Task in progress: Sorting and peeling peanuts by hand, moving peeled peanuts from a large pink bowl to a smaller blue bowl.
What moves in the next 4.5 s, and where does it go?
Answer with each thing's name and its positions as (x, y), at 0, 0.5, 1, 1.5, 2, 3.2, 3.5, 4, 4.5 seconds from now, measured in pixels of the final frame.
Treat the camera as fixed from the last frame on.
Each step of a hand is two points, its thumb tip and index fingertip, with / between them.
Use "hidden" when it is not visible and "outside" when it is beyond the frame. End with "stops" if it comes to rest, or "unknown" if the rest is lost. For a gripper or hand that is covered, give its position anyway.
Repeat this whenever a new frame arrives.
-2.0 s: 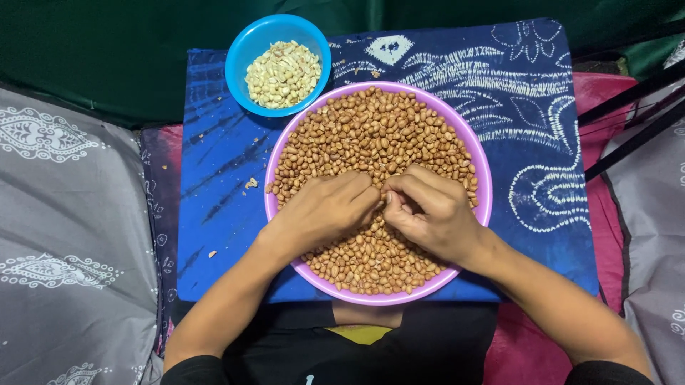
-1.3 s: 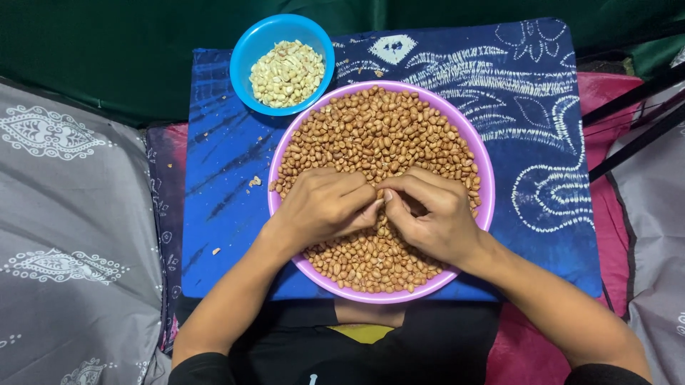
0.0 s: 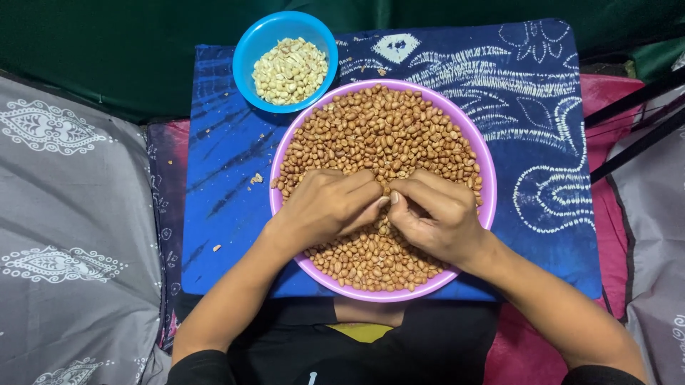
right hand: (395, 192)/(385, 191) (397, 192)/(389, 194) (398, 192)/(387, 196) (395, 196)/(396, 208) (394, 191)/(396, 204) (391, 195)/(393, 211) stops

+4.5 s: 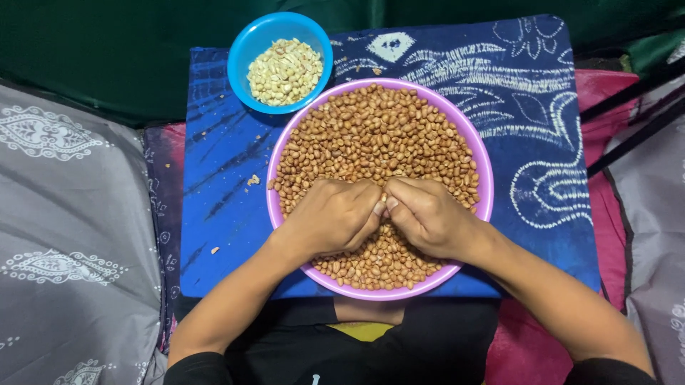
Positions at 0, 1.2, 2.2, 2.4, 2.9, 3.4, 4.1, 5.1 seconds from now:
right hand: (390, 197)/(392, 215) (392, 201)/(393, 213) (389, 205)/(393, 213) (390, 207)/(392, 216) (386, 204)/(398, 219) (389, 201)/(392, 210) (389, 196)/(393, 223) (386, 194)/(382, 191)

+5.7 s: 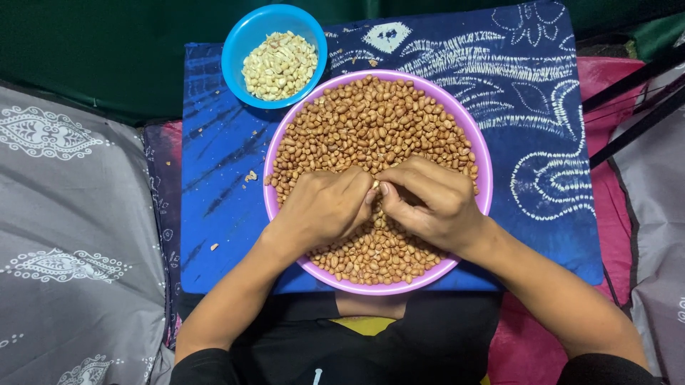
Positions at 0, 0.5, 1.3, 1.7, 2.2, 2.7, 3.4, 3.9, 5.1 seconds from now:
left hand: (369, 192)/(360, 190) (380, 197)/(363, 193) (377, 200)/(363, 196) (382, 205)/(364, 196) (377, 196)/(365, 189) (375, 203)/(366, 197) (369, 196)/(362, 193) stops
right hand: (385, 183)/(379, 180) (382, 191)/(376, 181) (383, 193)/(380, 192) (383, 196)/(392, 205) (390, 188)/(385, 190) (385, 194)/(384, 196) (389, 190)/(372, 179) (383, 194)/(374, 186) (389, 192)/(379, 186)

